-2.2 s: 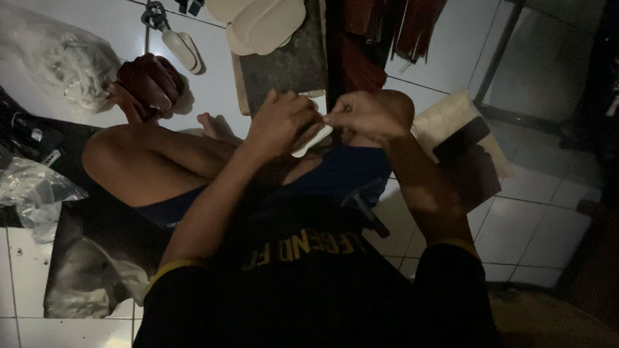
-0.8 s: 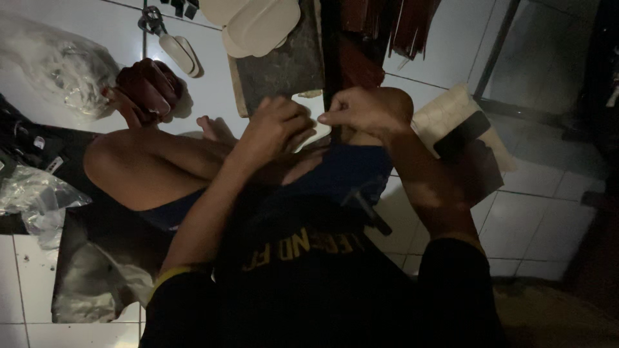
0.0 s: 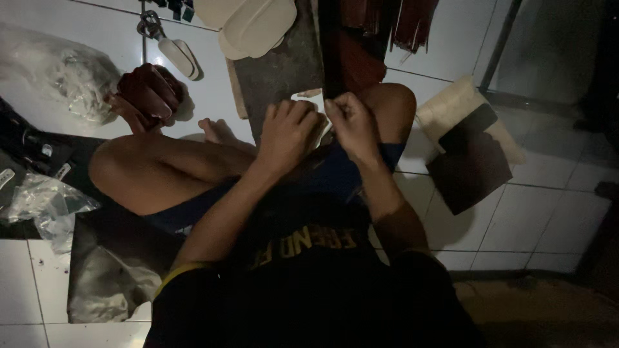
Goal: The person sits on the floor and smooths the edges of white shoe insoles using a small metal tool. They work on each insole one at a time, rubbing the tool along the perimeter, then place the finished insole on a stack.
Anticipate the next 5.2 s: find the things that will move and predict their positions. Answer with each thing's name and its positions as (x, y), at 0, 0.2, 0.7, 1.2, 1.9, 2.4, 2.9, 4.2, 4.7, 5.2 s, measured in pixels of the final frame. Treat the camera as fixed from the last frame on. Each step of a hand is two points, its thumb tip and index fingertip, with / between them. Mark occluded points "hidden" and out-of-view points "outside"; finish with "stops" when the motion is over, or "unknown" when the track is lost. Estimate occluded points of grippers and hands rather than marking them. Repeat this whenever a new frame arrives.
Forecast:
small white oblong insole piece: (322, 130) (323, 128) (326, 128) (329, 126) (316, 124) (313, 121) (313, 127) (315, 121) (315, 119) (312, 117)
dark metal hammer: (364, 209) (364, 209) (364, 209) (364, 203) (364, 198) (355, 137) (318, 127) (324, 114) (350, 116) (354, 120)
left hand: (316, 128)/(316, 117) (314, 130)/(316, 119) (315, 132)/(321, 119) (318, 136)/(326, 118) (294, 148)/(306, 126) (309, 141)/(305, 127) (308, 141)/(305, 126) (305, 147)/(304, 140) stops
right hand: (328, 103)/(328, 110) (329, 100)/(329, 109) (334, 100)/(332, 110) (336, 95)/(332, 104) (365, 186)/(375, 184) (353, 149)/(356, 142) (326, 134)/(325, 112) (324, 128)/(330, 112) (338, 121)/(341, 107) (340, 127)/(338, 121)

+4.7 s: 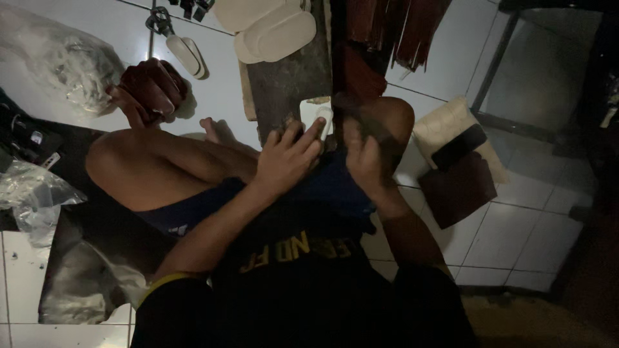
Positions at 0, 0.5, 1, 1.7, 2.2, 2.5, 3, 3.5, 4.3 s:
small white oblong insole piece: (323, 122) (320, 120) (331, 132) (329, 130) (332, 131) (338, 131) (341, 133) stops
dark metal hammer: (366, 122) (368, 125) (372, 200) (374, 205) stops
left hand: (313, 150)/(310, 142) (314, 153)/(307, 144) (313, 147)/(319, 127) (321, 128)/(321, 113) stops
right hand: (347, 125)/(350, 112) (349, 131)/(346, 125) (366, 198)/(375, 189) (331, 120)/(335, 119) (330, 121)/(336, 120) (329, 116)/(335, 118) (333, 119)/(338, 122) (330, 117)/(334, 121) (334, 120)/(338, 119)

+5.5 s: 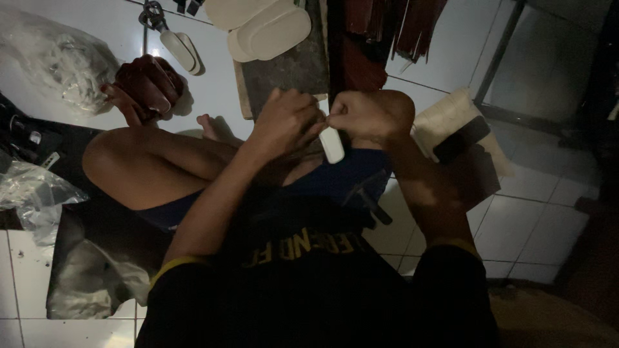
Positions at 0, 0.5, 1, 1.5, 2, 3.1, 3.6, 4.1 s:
small white oblong insole piece: (331, 144) (329, 142) (326, 144) (320, 142) (316, 141) (316, 139) stops

